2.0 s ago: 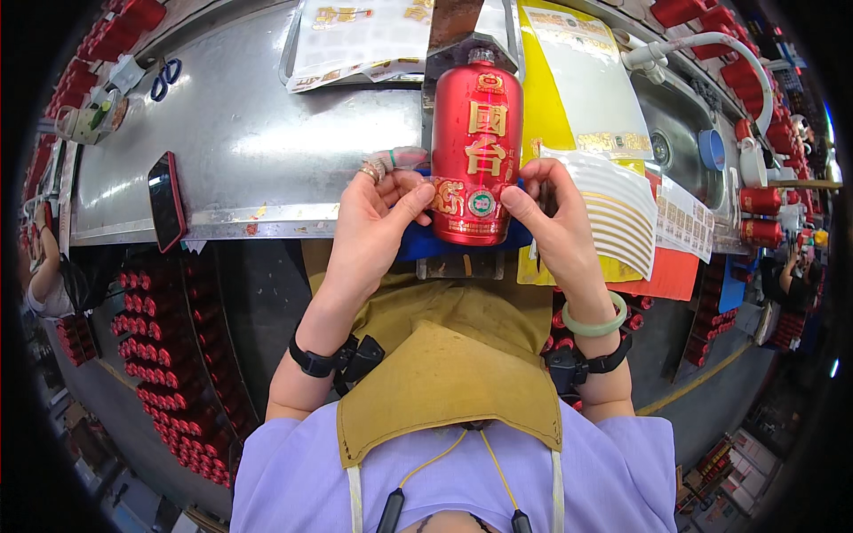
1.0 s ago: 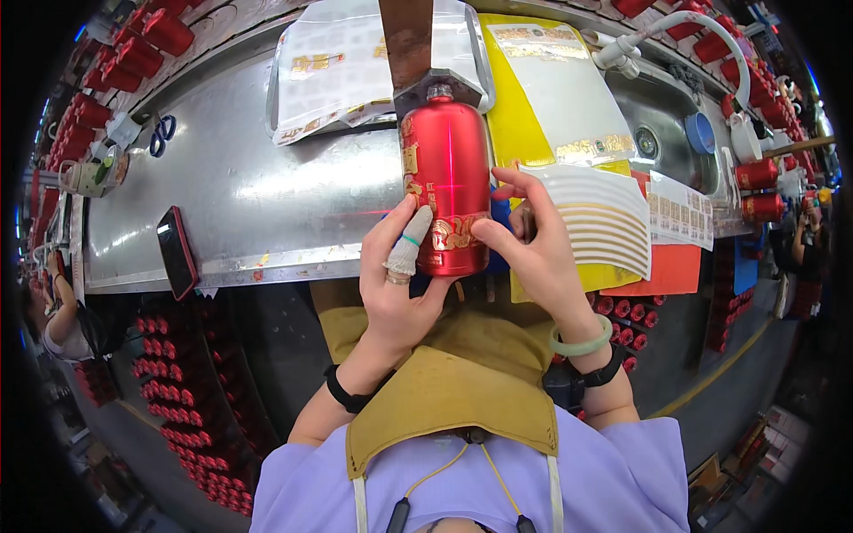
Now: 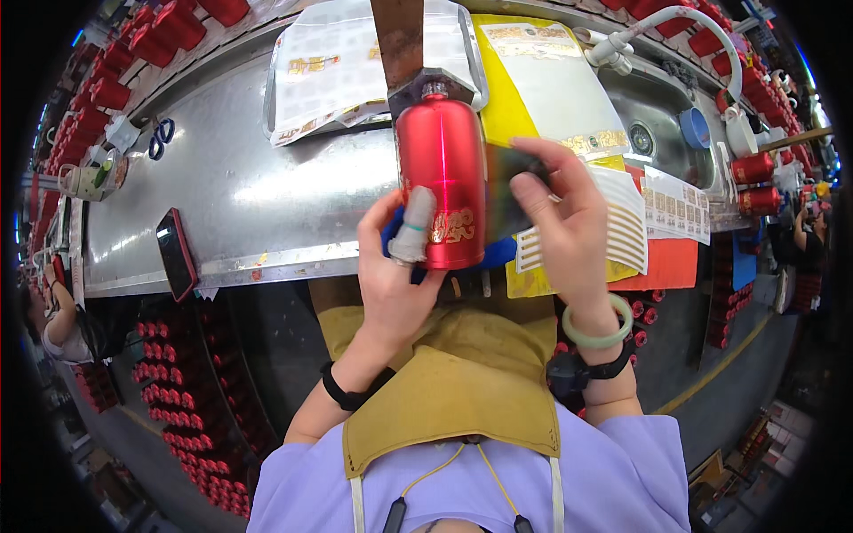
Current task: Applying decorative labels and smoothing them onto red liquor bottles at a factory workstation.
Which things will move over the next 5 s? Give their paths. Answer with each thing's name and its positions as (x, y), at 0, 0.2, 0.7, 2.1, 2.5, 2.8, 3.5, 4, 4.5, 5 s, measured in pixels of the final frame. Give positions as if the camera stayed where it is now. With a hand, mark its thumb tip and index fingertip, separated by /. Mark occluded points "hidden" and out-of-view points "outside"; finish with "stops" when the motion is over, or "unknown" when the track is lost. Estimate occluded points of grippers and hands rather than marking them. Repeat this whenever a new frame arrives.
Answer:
dark flat scraper: (513, 188) (516, 208) (512, 229) (460, 235) (531, 160) (506, 160) (454, 161) (464, 158) (473, 155) (422, 259)
left hand: (440, 253)/(419, 189) (444, 250)/(412, 182) (446, 246)/(383, 168) (418, 206)/(399, 159) (444, 253)/(448, 204) (451, 248)/(393, 197) (444, 254)/(390, 194) (448, 250)/(395, 186) (446, 257)/(393, 186) (438, 249)/(392, 189)
right hand: (517, 181)/(517, 146) (515, 200)/(522, 176) (519, 216)/(522, 194) (457, 223)/(464, 200) (542, 166)/(543, 128) (452, 280)/(421, 262) (486, 170)/(466, 158) (466, 293)/(440, 293) (499, 177)/(490, 168) (455, 255)/(443, 246)

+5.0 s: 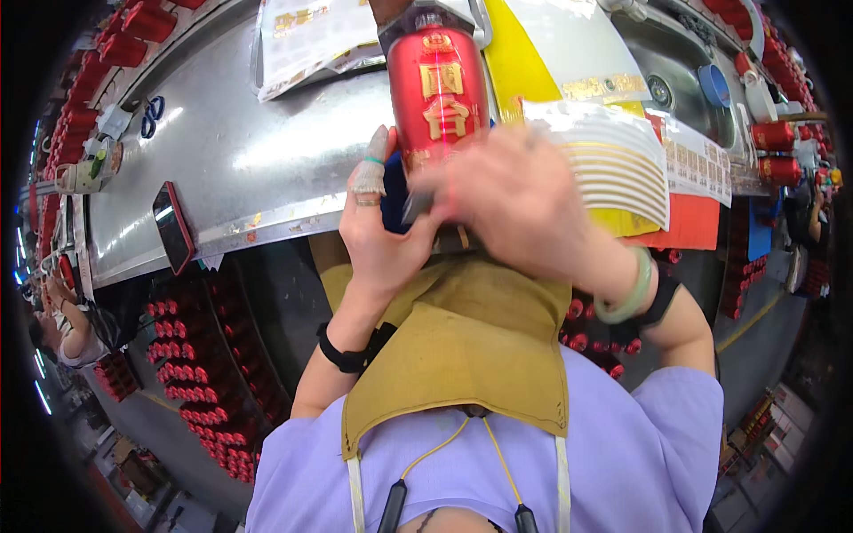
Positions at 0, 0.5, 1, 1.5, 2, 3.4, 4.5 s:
dark flat scraper: (418, 204) (541, 78) (451, 141) (473, 119) (407, 264) (431, 253) (586, 128)
left hand: (440, 196)/(385, 131) (461, 205)/(462, 149) (447, 199)/(386, 135) (443, 202)/(366, 128) (440, 195)/(372, 122) (447, 203)/(398, 137) (454, 203)/(376, 125)
right hand: (456, 199)/(441, 188) (536, 84)/(542, 60) (478, 162)/(463, 150) (493, 125)/(480, 109) (446, 251)/(437, 255) (475, 273)/(449, 255) (568, 136)/(576, 131)

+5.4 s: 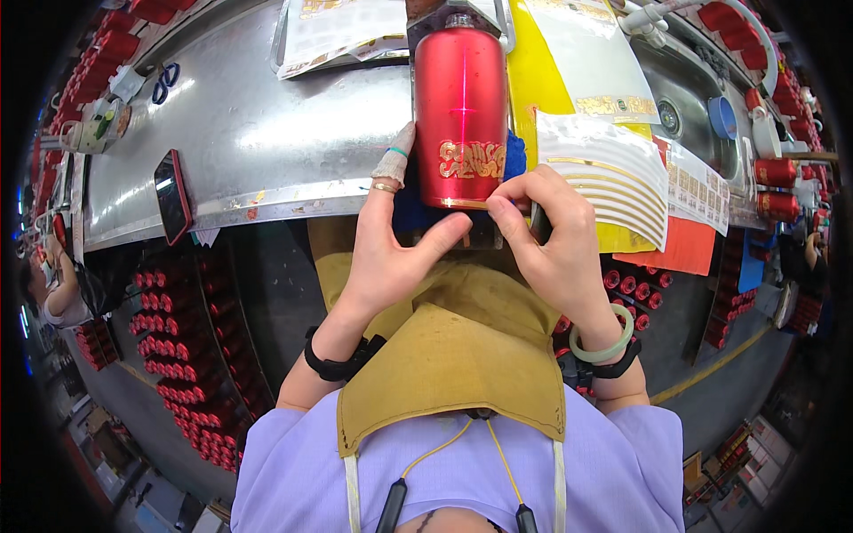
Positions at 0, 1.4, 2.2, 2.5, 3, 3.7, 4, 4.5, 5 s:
dark flat scraper: hidden hidden (569, 220) (567, 212) (571, 209) (566, 209) (561, 216) (550, 214) (551, 210)
gold dragon band label: (471, 160) (471, 161) (464, 167) (463, 161) (458, 160) (459, 163) (460, 158) (451, 160) (452, 160)
thin gold strip label: (469, 204) (463, 204) (483, 210) (484, 204) (489, 203) (490, 203) (475, 204) (469, 204) (480, 203)
left hand: (463, 217)/(412, 127) (428, 210)/(409, 168) (436, 207)/(431, 194) (455, 201)/(451, 184) (443, 198)/(420, 177) (457, 200)/(449, 181) (436, 198)/(425, 171) (442, 197)/(438, 190) (452, 198)/(460, 179)
right hand: (496, 205)/(505, 203) (488, 205)/(503, 204) (524, 211)/(537, 211) (522, 202)/(540, 204) (526, 202)/(547, 202) (520, 200)/(541, 202) (512, 205)/(532, 206) (503, 205)/(522, 204) (504, 201)/(521, 200)

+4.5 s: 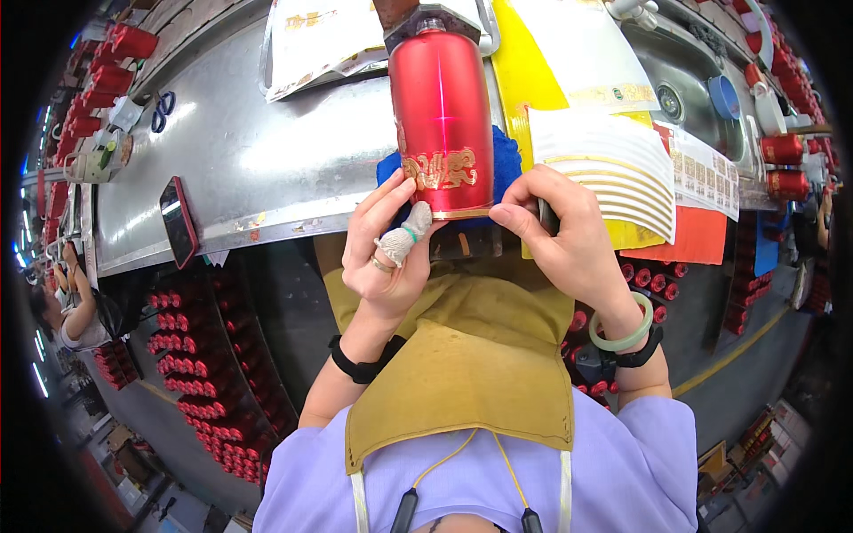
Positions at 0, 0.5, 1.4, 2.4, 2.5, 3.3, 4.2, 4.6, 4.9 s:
dark flat scraper: (546, 217) (548, 212) (541, 210) (522, 207) (524, 208) (493, 231) (490, 233) (506, 233) (507, 232)
gold dragon band label: (441, 169) (442, 169) hidden (476, 172) (477, 173) (480, 166) (475, 164) (439, 168) hidden
left hand: (436, 207)/(429, 201) (447, 208)/(450, 190) (426, 209)/(415, 186) (432, 219)/(412, 193) (430, 219)/(409, 192) (452, 209)/(430, 167) (451, 193)/(451, 158) (461, 200)/(427, 142) (454, 201)/(409, 142)
right hand: (497, 211)/(518, 209) (498, 207)/(517, 204) (493, 207)/(512, 203) (472, 208)/(490, 207) (474, 207)/(489, 207) (495, 206)/(498, 191) (492, 202)/(495, 194) (513, 201)/(514, 194) (509, 200)/(512, 194)

